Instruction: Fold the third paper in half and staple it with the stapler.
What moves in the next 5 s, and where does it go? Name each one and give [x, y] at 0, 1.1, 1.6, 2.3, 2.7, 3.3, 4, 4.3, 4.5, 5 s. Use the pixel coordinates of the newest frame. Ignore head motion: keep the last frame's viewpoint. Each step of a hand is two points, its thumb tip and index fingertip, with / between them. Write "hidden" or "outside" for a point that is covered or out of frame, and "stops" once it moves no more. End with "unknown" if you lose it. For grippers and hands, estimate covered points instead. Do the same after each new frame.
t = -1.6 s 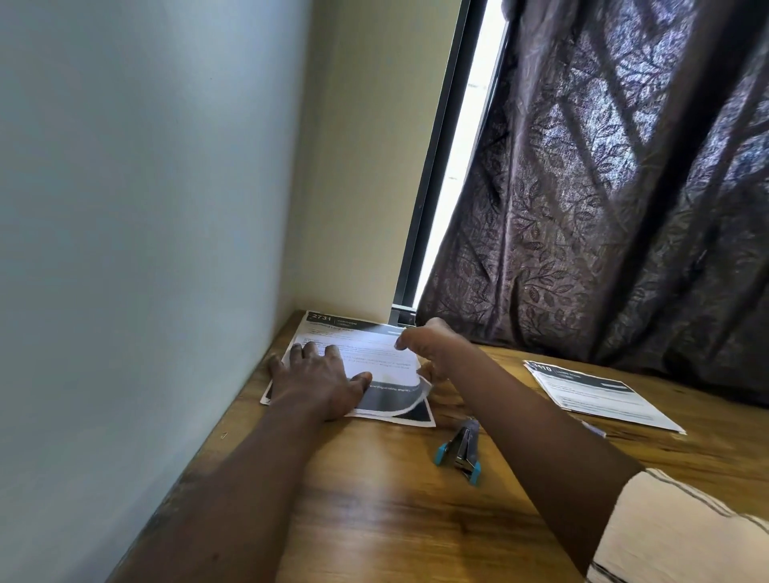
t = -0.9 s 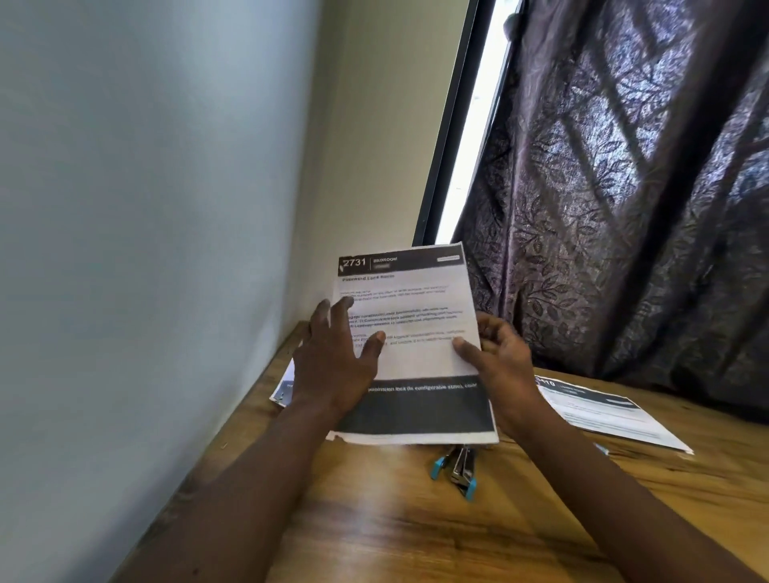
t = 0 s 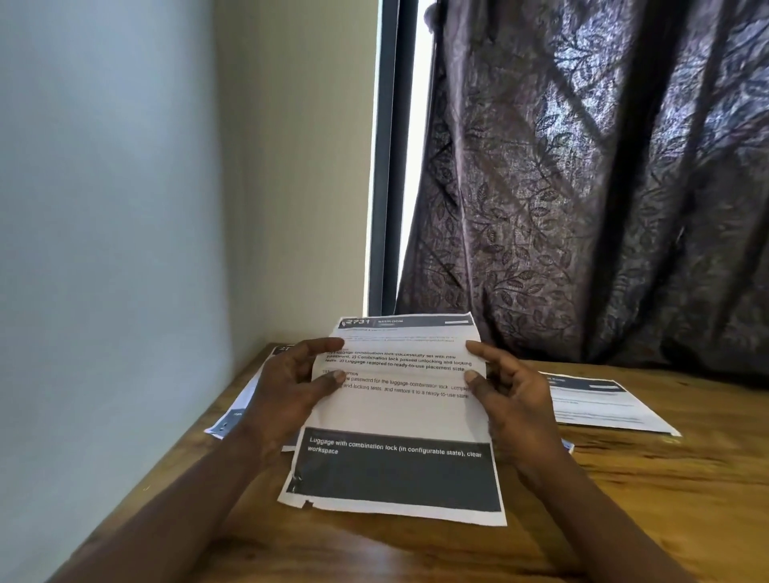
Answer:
printed paper numbered 2731: [400, 409] [468, 346] [532, 491] [507, 509] [510, 505] [514, 511] [507, 509] [510, 511] [505, 507] [486, 504]
left hand: [344, 379]/[343, 347] [404, 378]/[407, 369] [450, 498]/[461, 485] [484, 498]/[469, 475] [484, 504]/[465, 497] [575, 560]/[483, 523] outside/[534, 517] outside/[485, 494] outside/[465, 475] [489, 467]/[464, 426]
right hand: [463, 375]/[468, 345] [575, 362]/[553, 343] [581, 427]/[562, 418] [485, 472]/[481, 453] [483, 461]/[485, 447] [488, 460]/[489, 453] [484, 462]/[463, 447] [486, 463]/[463, 447] [486, 464]/[464, 446] [481, 462]/[473, 442]

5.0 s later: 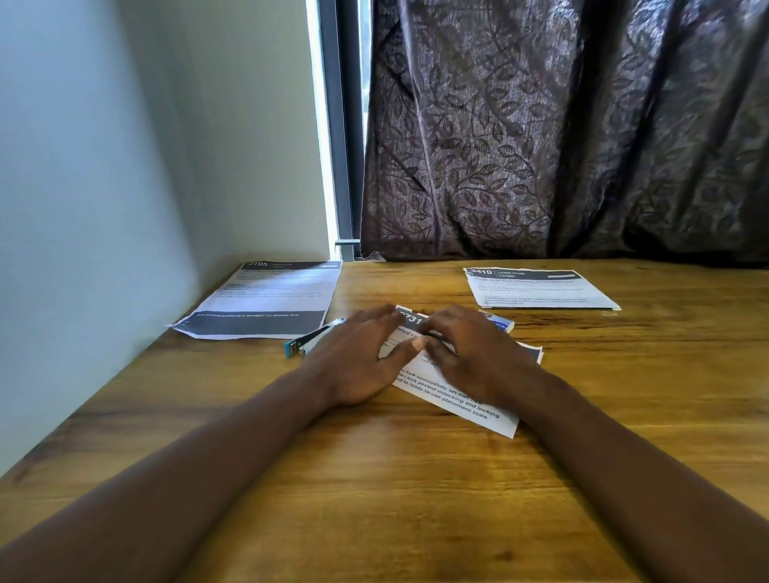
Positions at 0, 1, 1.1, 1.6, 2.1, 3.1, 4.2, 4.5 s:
printed paper numbered 2731: [427, 370] [424, 368] [420, 367] [422, 382] [431, 377] [432, 386] [424, 377] [423, 381]
metal stapler with teal tips: [310, 341] [310, 341] [310, 341] [310, 341] [310, 341] [317, 306] [352, 297] [360, 309]
left hand: [423, 337]/[411, 310] [402, 325]/[384, 287] [395, 312]/[373, 274] [393, 319]/[390, 287] [392, 320]/[398, 299] [335, 276]/[332, 287] [345, 279]/[351, 281] [356, 290]/[359, 292]
right hand: [421, 337]/[419, 324] [418, 331]/[446, 314] [412, 334]/[436, 309] [405, 340]/[418, 302] [400, 321]/[403, 317] [391, 324]/[402, 334] [376, 320]/[380, 320] [382, 319]/[386, 318]

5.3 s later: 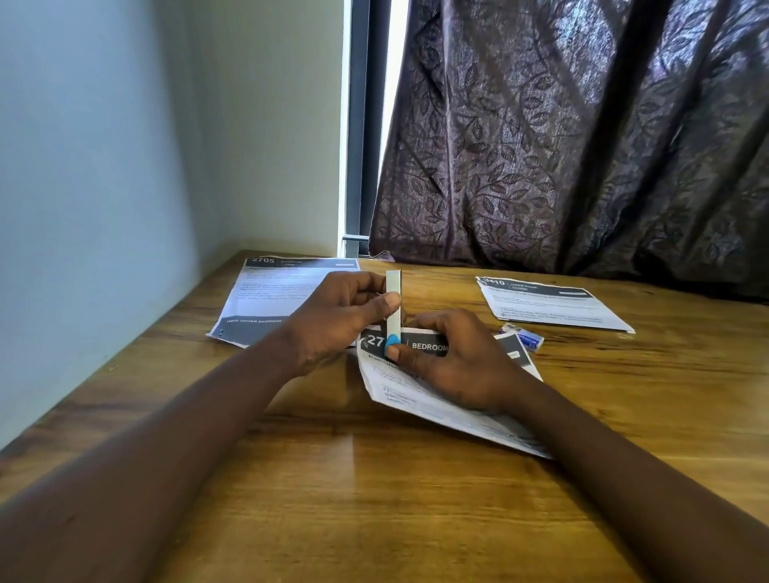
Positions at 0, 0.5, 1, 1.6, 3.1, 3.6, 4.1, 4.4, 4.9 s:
printed paper numbered 2731: [451, 387] [451, 398] [469, 378] [462, 324] [539, 299] [541, 299] [541, 299] [540, 298] [556, 303]
metal stapler with teal tips: [393, 313] [356, 293] [358, 347] [347, 351] stops
left hand: [396, 298]/[403, 301] [364, 266]/[365, 275] [383, 280]/[368, 309] [387, 279]/[395, 284] [506, 307]/[500, 281] [519, 305]/[495, 282] [527, 323]/[508, 290] [529, 320]/[512, 296] [460, 254]/[461, 251]
right hand: [384, 346]/[382, 342] [417, 321]/[423, 339] [447, 306]/[450, 326] [562, 245]/[549, 251] [595, 315]/[626, 302] [583, 318]/[627, 305] [580, 320]/[614, 311] [578, 319]/[613, 309] [496, 271]/[522, 230]

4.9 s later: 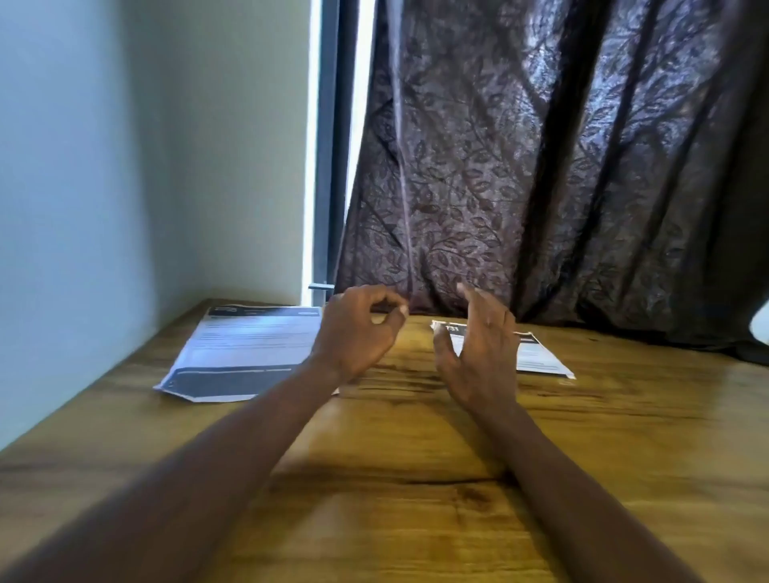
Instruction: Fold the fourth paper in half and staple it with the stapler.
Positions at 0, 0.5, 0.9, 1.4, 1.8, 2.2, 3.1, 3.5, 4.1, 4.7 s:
printed paper numbered 2705: [255, 350] [255, 350] [253, 352] [254, 350] [254, 350] [262, 283] [315, 258] [339, 262] [411, 425] [398, 384]
left hand: [405, 308]/[408, 305] [227, 339]/[204, 320] [219, 324]/[206, 316] [198, 312]/[192, 318] [204, 322]/[199, 310] [210, 258]/[205, 237] [238, 266]/[236, 236] [276, 269]/[253, 206] [331, 404]/[348, 380] [331, 399]/[340, 395]
right hand: [440, 324]/[463, 286] [312, 332]/[323, 324] [315, 349]/[319, 345] [316, 349]/[318, 344] [313, 348]/[320, 338] [336, 318]/[343, 293] [372, 295]/[372, 264] [409, 292]/[409, 269] [453, 470]/[445, 428] [440, 423]/[442, 401]

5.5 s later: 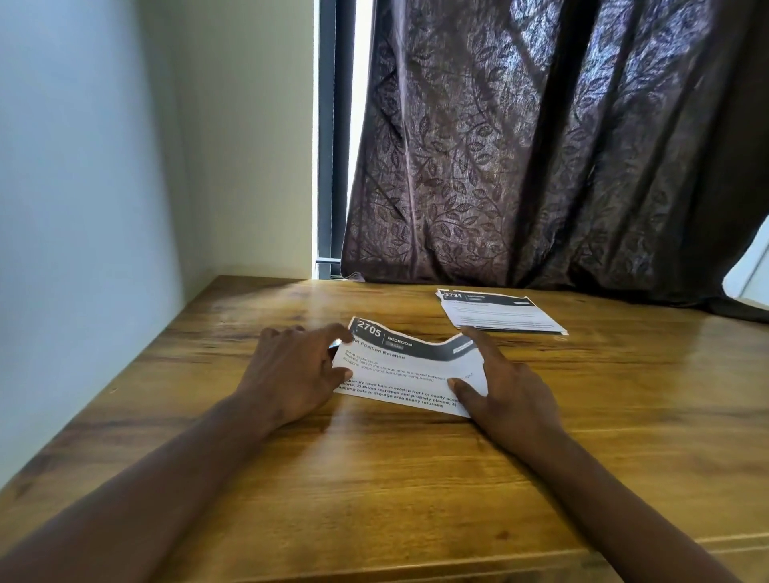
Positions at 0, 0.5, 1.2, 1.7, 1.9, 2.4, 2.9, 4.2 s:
printed paper numbered 2705: [408, 370] [401, 370] [407, 386] [409, 384] [408, 381] [406, 381] [412, 385] [420, 376]
left hand: [354, 364]/[354, 328] [354, 365]/[364, 350] [354, 360]/[358, 357] [416, 388]/[393, 350] [455, 405]/[427, 362] [431, 416]/[414, 365] [410, 368]/[395, 329] [381, 325]/[387, 314]
right hand: [452, 376]/[463, 327] [424, 375]/[416, 338] [393, 359]/[387, 341] [394, 357]/[390, 340] [395, 354]/[390, 342] [405, 350]/[390, 341] [408, 354]/[405, 322] [436, 340]/[460, 324]

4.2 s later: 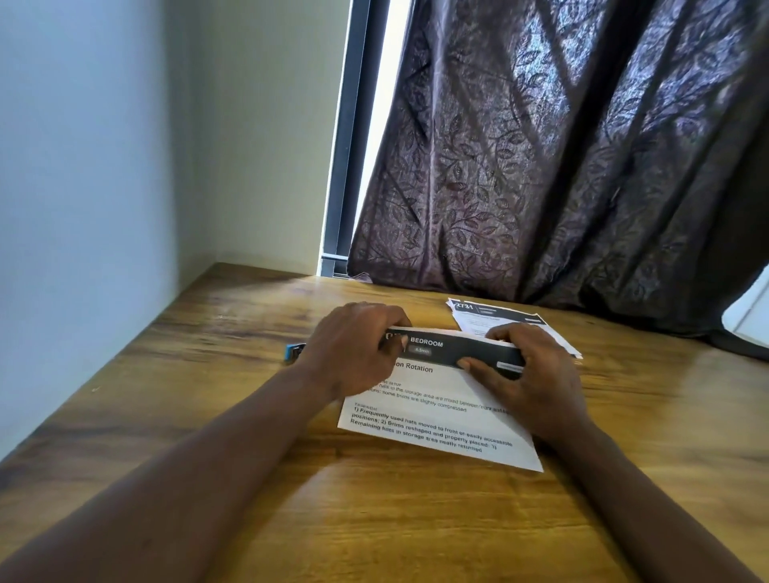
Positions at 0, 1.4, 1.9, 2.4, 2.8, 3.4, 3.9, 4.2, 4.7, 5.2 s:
printed paper numbered 2705: [442, 397] [426, 390] [426, 394] [427, 397] [422, 400] [424, 401] [428, 389] [462, 353] [511, 269] [510, 324]
metal stapler with teal tips: [294, 353] [333, 305] [358, 313] [364, 330] [359, 327] [342, 301] [335, 352] stops
left hand: [403, 337]/[410, 325] [335, 297]/[342, 298] [357, 306]/[358, 301] [370, 322]/[368, 311] [362, 318]/[368, 315] [347, 283]/[349, 294] [361, 301]/[336, 319] [392, 336]/[397, 336] [458, 275]/[453, 275] [475, 305]/[458, 304]
right hand: [464, 359]/[487, 343] [411, 344]/[408, 336] [404, 349]/[402, 337] [403, 353]/[403, 338] [400, 351]/[398, 334] [401, 352]/[396, 337] [416, 334]/[412, 322] [466, 296]/[468, 278] [621, 320]/[604, 324] [562, 329]/[579, 331]

